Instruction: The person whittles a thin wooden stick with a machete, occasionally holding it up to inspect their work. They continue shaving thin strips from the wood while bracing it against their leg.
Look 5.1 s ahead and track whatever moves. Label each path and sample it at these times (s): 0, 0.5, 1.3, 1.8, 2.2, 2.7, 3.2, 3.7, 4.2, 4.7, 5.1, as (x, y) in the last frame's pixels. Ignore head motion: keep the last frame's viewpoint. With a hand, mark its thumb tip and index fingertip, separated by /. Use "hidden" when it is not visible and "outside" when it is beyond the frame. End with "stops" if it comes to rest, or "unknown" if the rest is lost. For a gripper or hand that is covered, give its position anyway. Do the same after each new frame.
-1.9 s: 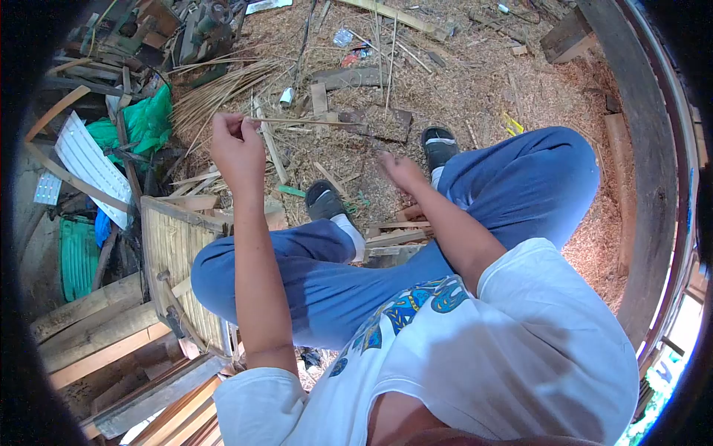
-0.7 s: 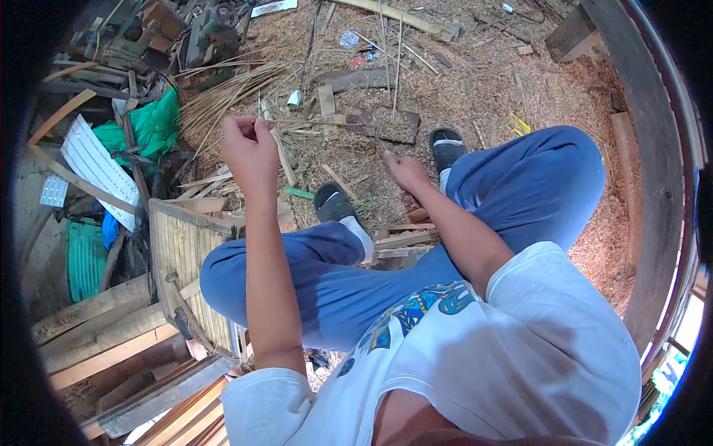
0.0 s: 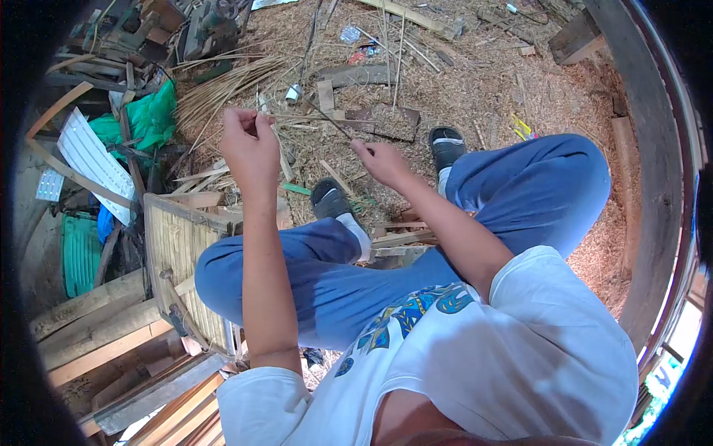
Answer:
machete with black handle: (335, 125) (343, 123) (315, 114) (321, 116) (363, 127) (383, 139) (386, 137) (377, 142) (359, 141) (349, 139) (335, 127)
left hand: (260, 115)/(255, 117) (265, 114)/(261, 113) (282, 110)/(276, 111) (276, 112)/(271, 114) (270, 110)/(266, 111) (269, 110)/(266, 110) (270, 109)/(267, 111) (261, 115)/(258, 115) stops
right hand: (354, 145)/(364, 156) (353, 139)/(361, 153) (336, 132)/(343, 149) (338, 135)/(344, 148) (370, 139)/(378, 155) (392, 150)/(401, 166) (393, 153)/(402, 166) (382, 153)/(389, 166) (372, 150)/(381, 167) (362, 152)/(371, 165) (351, 145)/(362, 160)

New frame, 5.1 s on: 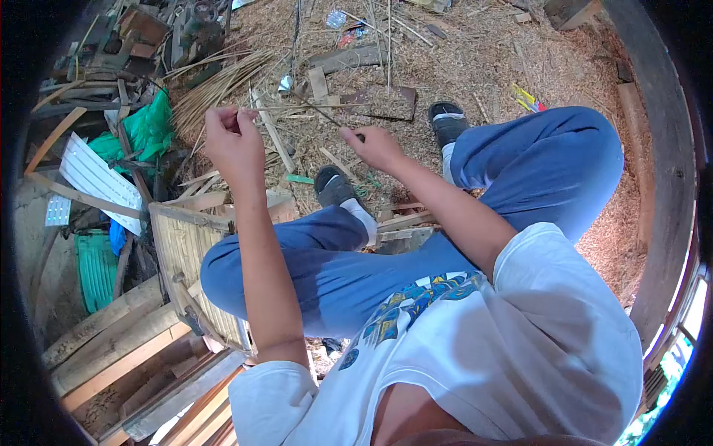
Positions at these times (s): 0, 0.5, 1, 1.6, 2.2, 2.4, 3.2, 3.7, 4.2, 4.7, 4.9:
machete with black handle: (325, 115) (328, 113) (351, 117) (325, 112) (316, 114) (376, 118) (347, 118) (350, 118) (356, 118) (369, 118) (315, 116)
right hand: (343, 131)/(358, 145) (341, 129)/(357, 145) (361, 127)/(371, 146) (342, 132)/(360, 147) (340, 134)/(354, 147) (382, 133)/(389, 153) (356, 129)/(367, 145) (358, 129)/(369, 142) (363, 131)/(373, 140) (372, 131)/(384, 148) (336, 135)/(346, 142)

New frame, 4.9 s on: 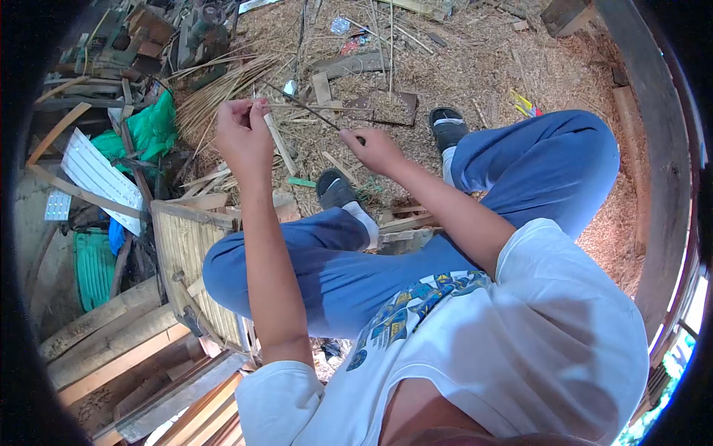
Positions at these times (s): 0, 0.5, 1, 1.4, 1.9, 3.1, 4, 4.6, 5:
machete with black handle: (321, 117) (326, 113) (329, 116) (376, 120) (377, 122) (347, 116) (384, 125) (373, 123) (374, 123)
right hand: (341, 135)/(350, 143) (347, 133)/(359, 146) (348, 132)/(365, 145) (382, 133)/(392, 148) (386, 135)/(398, 148) (358, 130)/(370, 141) (393, 138)/(402, 153) (379, 134)/(387, 149) (384, 137)/(392, 154)

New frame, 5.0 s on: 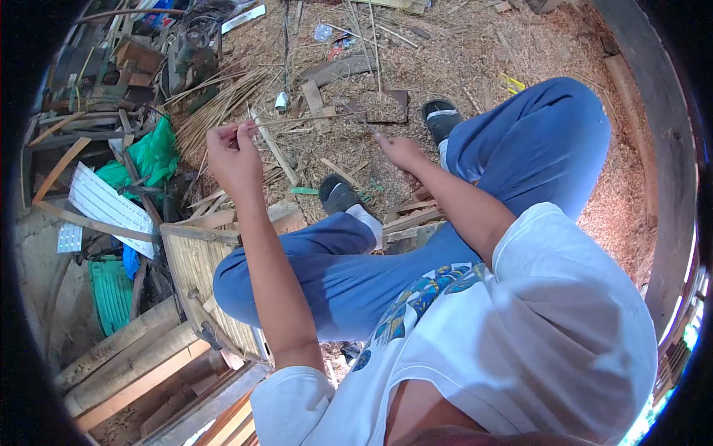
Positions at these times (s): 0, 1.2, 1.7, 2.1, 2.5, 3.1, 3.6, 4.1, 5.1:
thin wooden stick: (301, 119) (300, 120) (298, 121) (295, 124) (295, 123) (292, 120) (221, 98) (193, 83) (269, 50)
machete with black handle: (367, 125) (329, 123) (334, 122) (346, 129) (376, 127) (375, 118) outside outside outside
left hand: (241, 126)/(237, 127) (246, 122)/(242, 124) (246, 121)/(241, 124) (243, 123)/(236, 130) (239, 127)/(234, 132) (240, 122)/(233, 128) (132, 199)/(133, 198) (124, 228)/(127, 218) (126, 191)/(117, 186)
right hand: (377, 137)/(388, 153) (349, 138)/(363, 146) (350, 138)/(363, 146) (357, 137)/(370, 151) (389, 140)/(402, 153) (383, 134)/(388, 151) outside/(369, 9) outside outside

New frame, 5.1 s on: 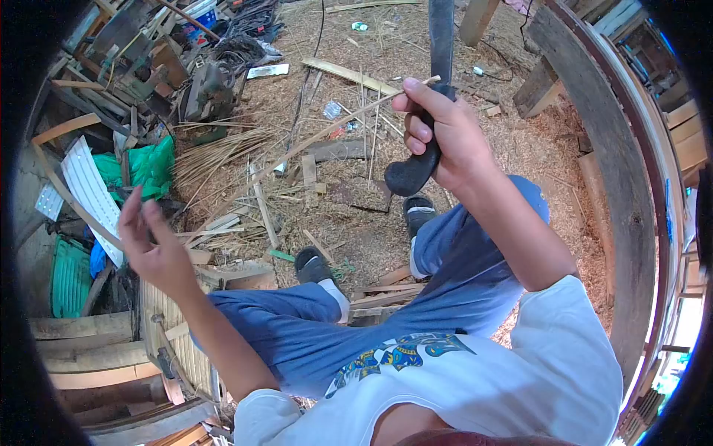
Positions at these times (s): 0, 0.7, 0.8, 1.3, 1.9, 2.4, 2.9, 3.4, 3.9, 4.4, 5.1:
thin wooden stick: (312, 139) (277, 172) (279, 174) (279, 176) (293, 175) (397, 199) (421, 209) (421, 211) (407, 238) (392, 246) (431, 218)
machete with black handle: (442, 61) (390, 71) (391, 71) (389, 70) (469, 47) (381, 195) (399, 225) (403, 227) (407, 205) (402, 200) (407, 229)
left hand: (149, 203)/(140, 193) (246, 201)/(243, 196) (248, 202)/(245, 198) (248, 204)/(243, 205) (263, 250)/(271, 264) (375, 254)/(380, 259) (395, 259)/(403, 273) (395, 264)/(397, 273) (373, 299)/(374, 308) (371, 306)/(380, 308) (413, 256)/(412, 265)
right hand: (411, 81)/(404, 98) (362, 109)/(362, 117) (365, 112)/(364, 122) (370, 122)/(369, 122) (478, 75)/(459, 116) (437, 241)/(455, 222) (448, 253)/(473, 239) (438, 255)/(469, 244) (448, 243)/(476, 238) (448, 247)/(469, 242) (440, 256)/(469, 244)

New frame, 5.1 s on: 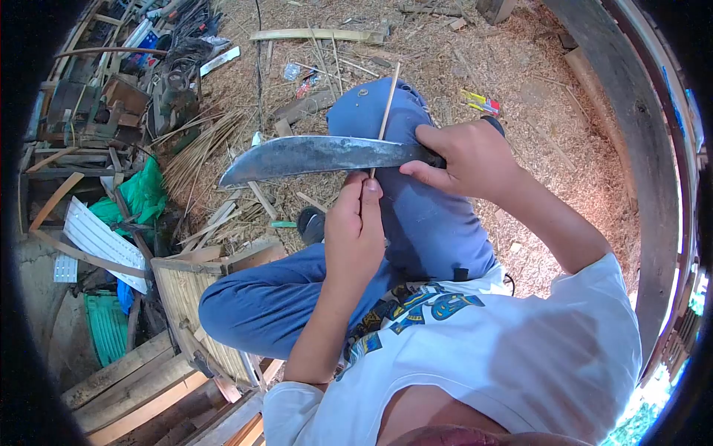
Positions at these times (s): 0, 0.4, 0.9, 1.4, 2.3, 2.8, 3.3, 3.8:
thin wooden stick: (382, 134) (364, 173) (345, 182) (368, 176) (369, 180) (377, 152) (372, 190) (375, 161)
machete with black handle: (359, 154) (352, 154) (342, 141) (362, 152) (364, 133) (362, 163) (369, 129) (362, 159)
left hand: (371, 181)/(377, 192) (351, 226)/(351, 230) (341, 235)/(351, 249) (357, 227)/(359, 239) (359, 227)/(365, 244) (364, 205)/(375, 228) (353, 257)/(362, 273) (364, 210)/(375, 232)
right hand: (404, 174)/(440, 152) (399, 172)/(435, 154) (404, 172)/(432, 157) (408, 170)/(442, 154) (413, 159)/(446, 148) (409, 181)/(445, 160) (412, 159)/(446, 147) (408, 178)/(443, 158)

